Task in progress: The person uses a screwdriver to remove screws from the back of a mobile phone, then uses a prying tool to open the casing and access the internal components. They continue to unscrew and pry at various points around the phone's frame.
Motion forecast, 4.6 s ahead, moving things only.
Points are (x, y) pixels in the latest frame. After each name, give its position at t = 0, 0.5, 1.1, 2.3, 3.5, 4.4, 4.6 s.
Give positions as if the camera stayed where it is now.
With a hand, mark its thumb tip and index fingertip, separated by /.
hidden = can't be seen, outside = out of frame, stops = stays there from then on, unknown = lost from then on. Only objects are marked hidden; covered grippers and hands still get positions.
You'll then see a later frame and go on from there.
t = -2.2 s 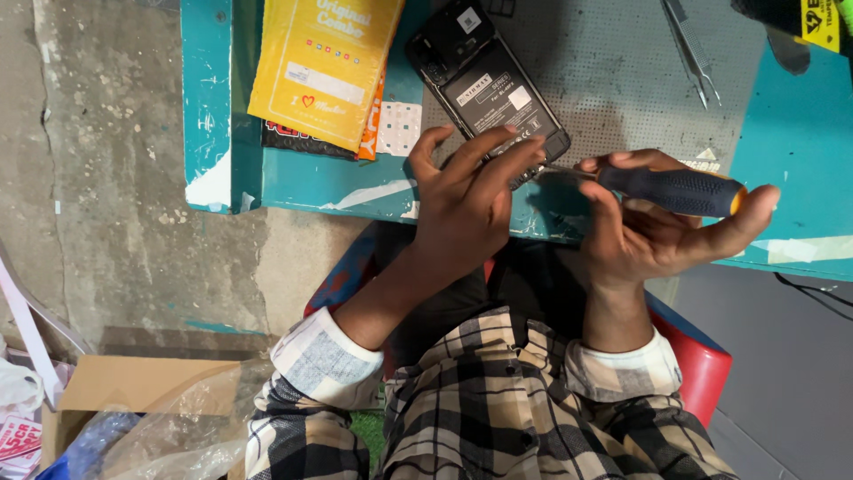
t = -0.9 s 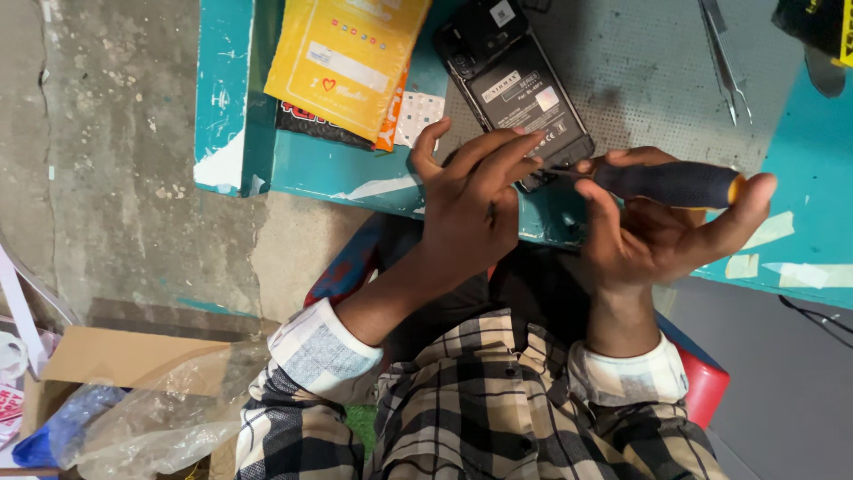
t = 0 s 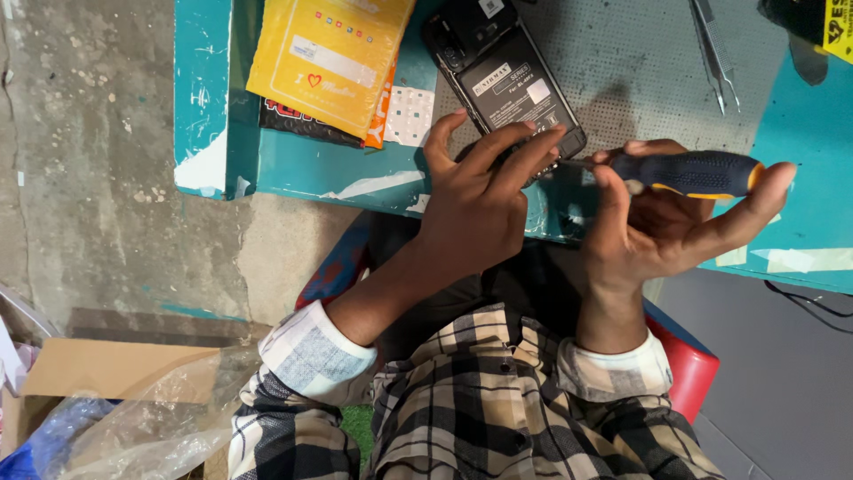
navy and orange screwdriver: (669, 172) (646, 180) (628, 184) (582, 152) (587, 159) (615, 134) (597, 160)
left hand: (515, 183)/(552, 123) (506, 182)/(540, 127) (502, 181)/(532, 136) (484, 159)/(512, 109) (490, 160)/(518, 115) stops
right hand: (608, 159)/(787, 183) (589, 171)/(759, 193) (570, 173)/(724, 198) (550, 168)/(634, 125) (534, 171)/(648, 132) (570, 146)/(681, 116) (550, 165)/(650, 144)

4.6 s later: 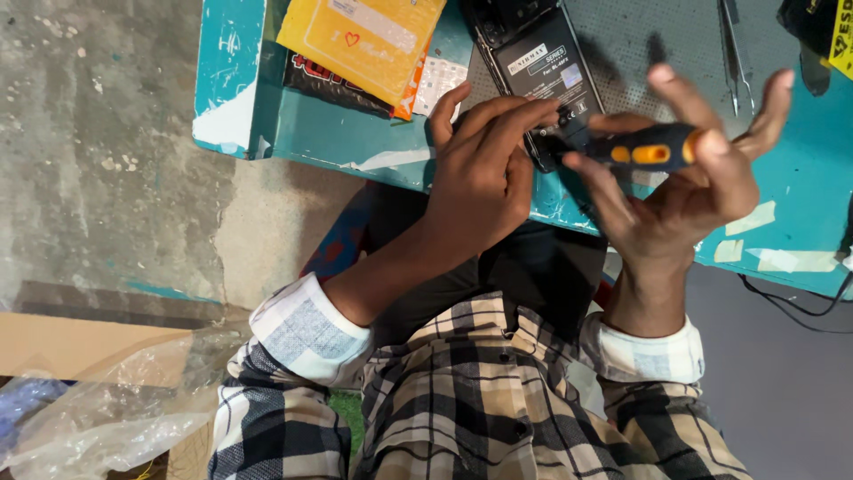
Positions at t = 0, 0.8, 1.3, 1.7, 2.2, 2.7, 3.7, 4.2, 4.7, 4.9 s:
black smartphone with exposed battery: (536, 68) (535, 69) (536, 68) (534, 67) (536, 67) (536, 67) (539, 60) (550, 105) (519, 107) (520, 130)
navy and orange screwdriver: (632, 148) (637, 140) (620, 158) (619, 147) (622, 154) (721, 142) (694, 49) stops
left hand: (513, 144)/(549, 100) (516, 143)/(549, 104) (514, 147)/(545, 107) (514, 140)/(543, 105) (516, 140)/(546, 104) (515, 139)/(546, 101) (489, 121)/(489, 67) (524, 158)/(537, 125) (493, 129)/(509, 100) (489, 119)/(519, 84)
right hand: (572, 153)/(694, 133) (587, 154)/(731, 106) (579, 160)/(700, 124) (592, 153)/(665, 130) (587, 157)/(679, 150) (659, 123)/(821, 133) (517, 146)/(638, 29) (529, 172)/(673, 165) (565, 166)/(600, 128) (576, 165)/(598, 145)

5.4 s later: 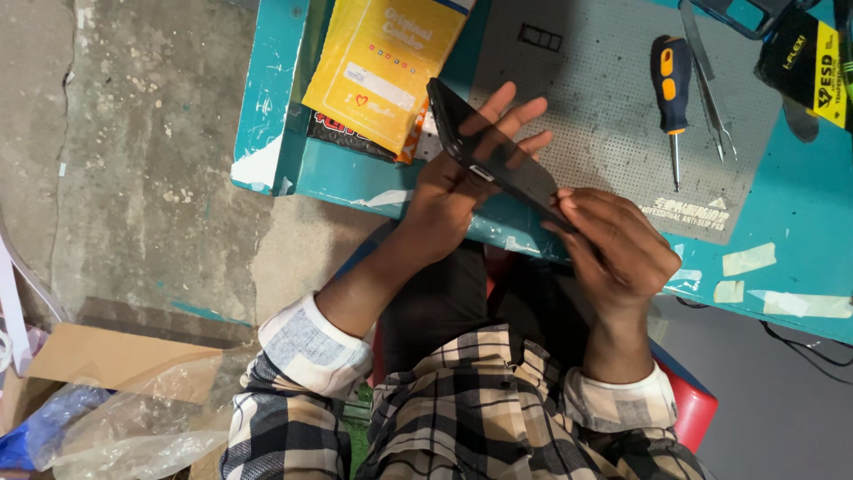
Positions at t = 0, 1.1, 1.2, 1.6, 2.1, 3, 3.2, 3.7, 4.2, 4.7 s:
black smartphone with exposed battery: (498, 155) (529, 117) (529, 116) (526, 137) (528, 151) (527, 161) (534, 170) (541, 179) stops
left hand: (501, 163)/(504, 94) (501, 163)/(524, 146) (504, 164)/(524, 144) (504, 171)/(515, 139) (505, 176)/(525, 151) (512, 197)/(522, 156) (515, 203)/(528, 164) (517, 206)/(536, 165) stops
right hand: (551, 218)/(568, 199) (579, 200)/(613, 158) (579, 197)/(612, 157) (561, 204)/(589, 166) (567, 198)/(572, 170) (561, 197)/(556, 184) (566, 196)/(552, 194) (572, 200)/(559, 213) (577, 198)/(553, 211) (570, 205)/(554, 229)

